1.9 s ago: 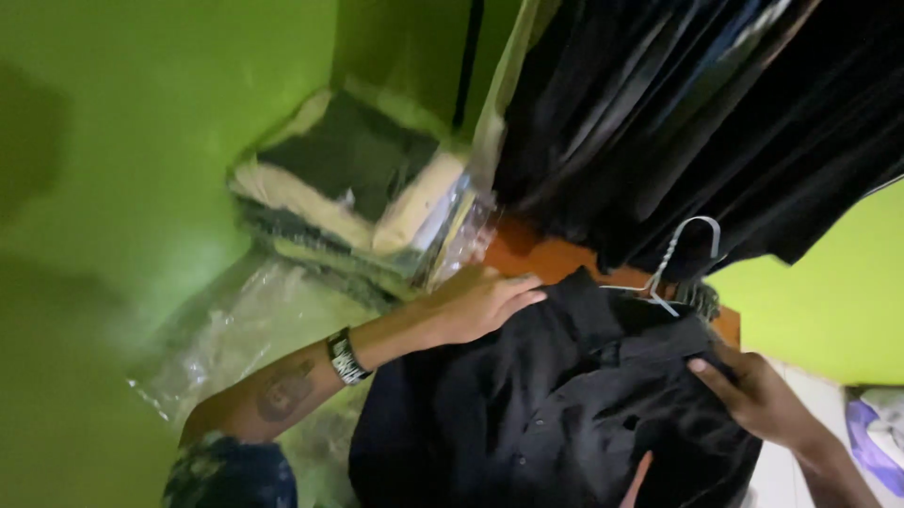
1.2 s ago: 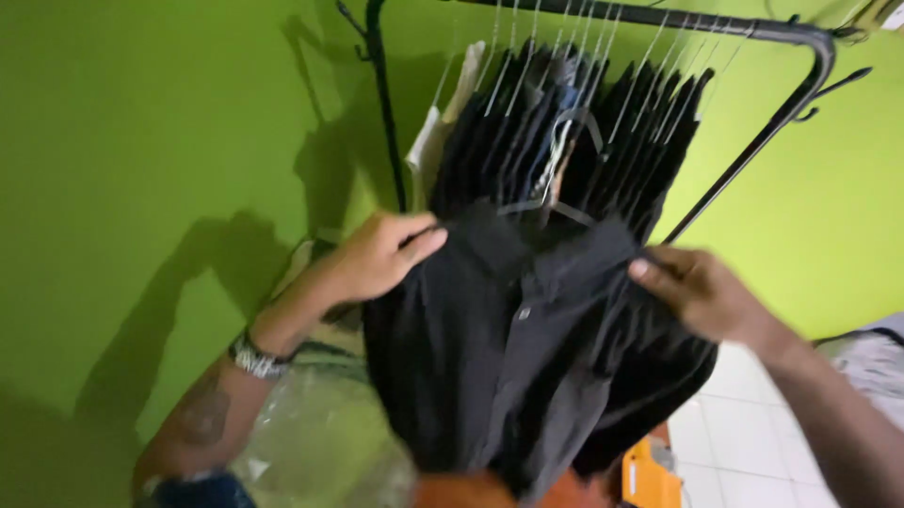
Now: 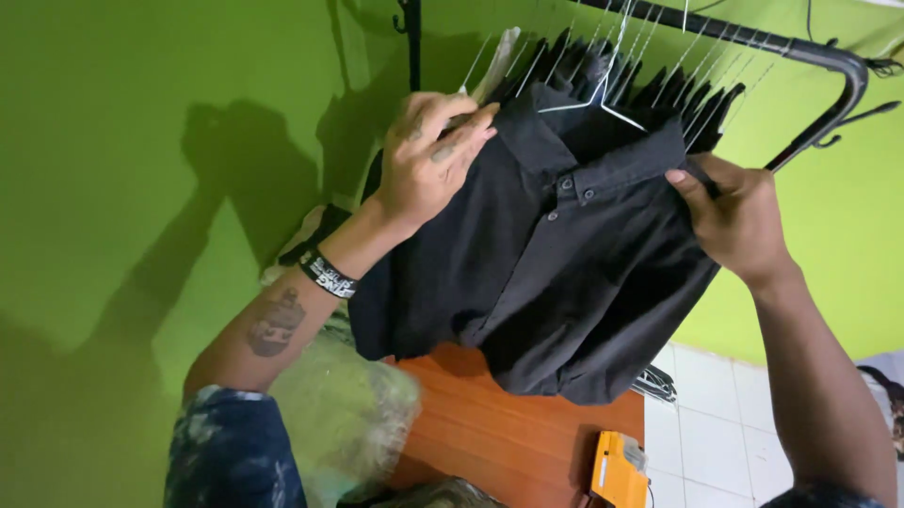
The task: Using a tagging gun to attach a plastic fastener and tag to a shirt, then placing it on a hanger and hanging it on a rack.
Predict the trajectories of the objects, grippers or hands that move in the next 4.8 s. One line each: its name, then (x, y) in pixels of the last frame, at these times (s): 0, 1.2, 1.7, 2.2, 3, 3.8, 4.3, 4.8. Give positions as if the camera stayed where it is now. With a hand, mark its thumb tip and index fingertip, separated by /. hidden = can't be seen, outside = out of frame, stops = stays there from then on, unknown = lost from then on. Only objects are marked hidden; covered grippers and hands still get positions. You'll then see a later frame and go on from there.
black button-up shirt on a wire hanger: (537, 254) (510, 231) (541, 255) (547, 264) (539, 281) (523, 271) (468, 272) (499, 260)
left hand: (495, 132)/(497, 111) (491, 119)/(471, 118) (514, 129)/(500, 123) (489, 154)/(487, 146) (509, 202)/(476, 186) (477, 174)/(418, 175) (394, 148)/(331, 168) (439, 166)/(393, 174)
right hand: (671, 175)/(686, 176) (687, 248)/(667, 232) (716, 215)/(705, 208) (737, 199)/(726, 215) (657, 216)/(665, 231) (649, 316)/(630, 276) (641, 345)/(620, 306) (655, 220)/(640, 211)

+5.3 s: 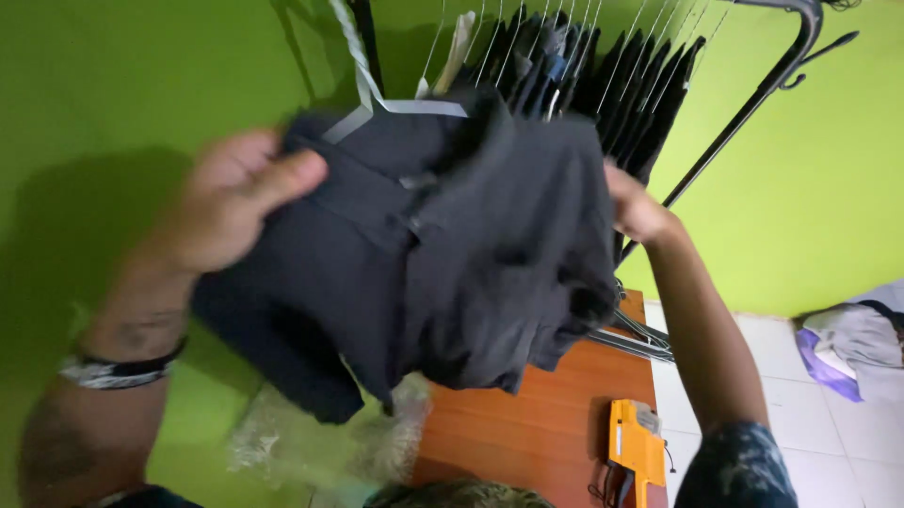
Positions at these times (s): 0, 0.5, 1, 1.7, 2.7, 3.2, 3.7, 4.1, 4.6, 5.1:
black button-up shirt on a wire hanger: (424, 254) (353, 249) (330, 273) (378, 270) (399, 309) (385, 293) (378, 296) (380, 300) (377, 293) (352, 295)
bunch of dark garments on hangers: (579, 92) (579, 92) (579, 92) (598, 166) (610, 160) (603, 168) (583, 162) (586, 176) (604, 179) (595, 172)
left hand: (310, 167)/(333, 181) (228, 130)/(229, 191) (250, 128)/(298, 135) (324, 158)/(358, 169) (344, 196)/(387, 192) (336, 180)/(371, 186) (325, 178)/(361, 178) (329, 182)/(368, 183) (311, 180)/(347, 188) (280, 184)/(324, 179)
right hand: (592, 169)/(567, 155) (501, 154)/(506, 121) (515, 139)/(528, 82) (539, 129)/(535, 99) (536, 123)/(536, 82) (536, 142)/(534, 86) (529, 124)/(540, 98) (523, 123)/(523, 66) (520, 118)/(541, 61) (530, 124)/(533, 50)

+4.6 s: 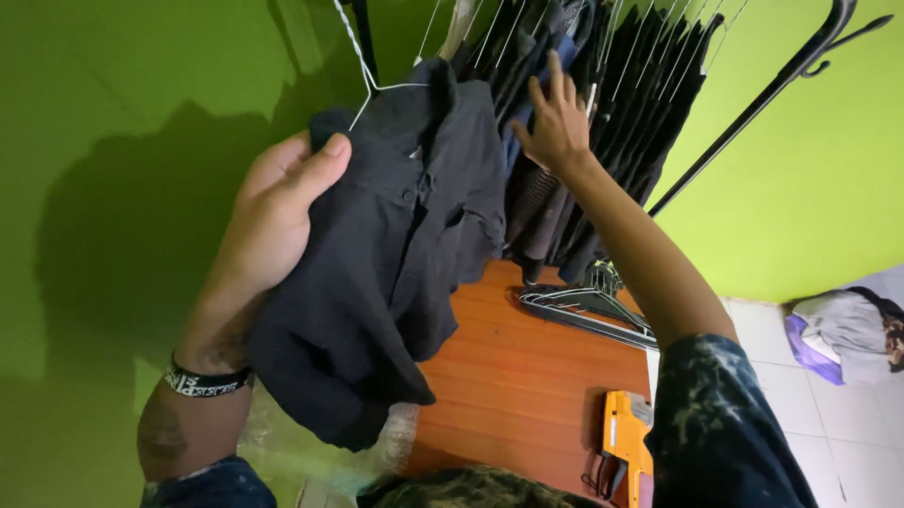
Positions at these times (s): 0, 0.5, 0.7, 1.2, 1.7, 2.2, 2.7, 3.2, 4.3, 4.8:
black button-up shirt on a wire hanger: (384, 251) (361, 252) (363, 252) (353, 250) (358, 256) (369, 260) (360, 263) (368, 264) (381, 260) (380, 262)
left hand: (335, 142)/(364, 155) (308, 143)/(343, 146) (308, 143)/(340, 149) (294, 149)/(327, 152) (305, 152)/(333, 163) (317, 156)/(345, 168) (311, 158)/(343, 161) (322, 164)/(351, 175) (344, 158)/(373, 156) (345, 162)/(374, 165)
right hand: (514, 126)/(534, 76) (523, 132)/(527, 65) (523, 132)/(520, 67) (548, 135)/(546, 89) (540, 124)/(572, 86) (512, 130)/(500, 104) (491, 108)/(503, 62) (489, 116)/(532, 63) (516, 140)/(503, 83) (504, 88)/(550, 53)

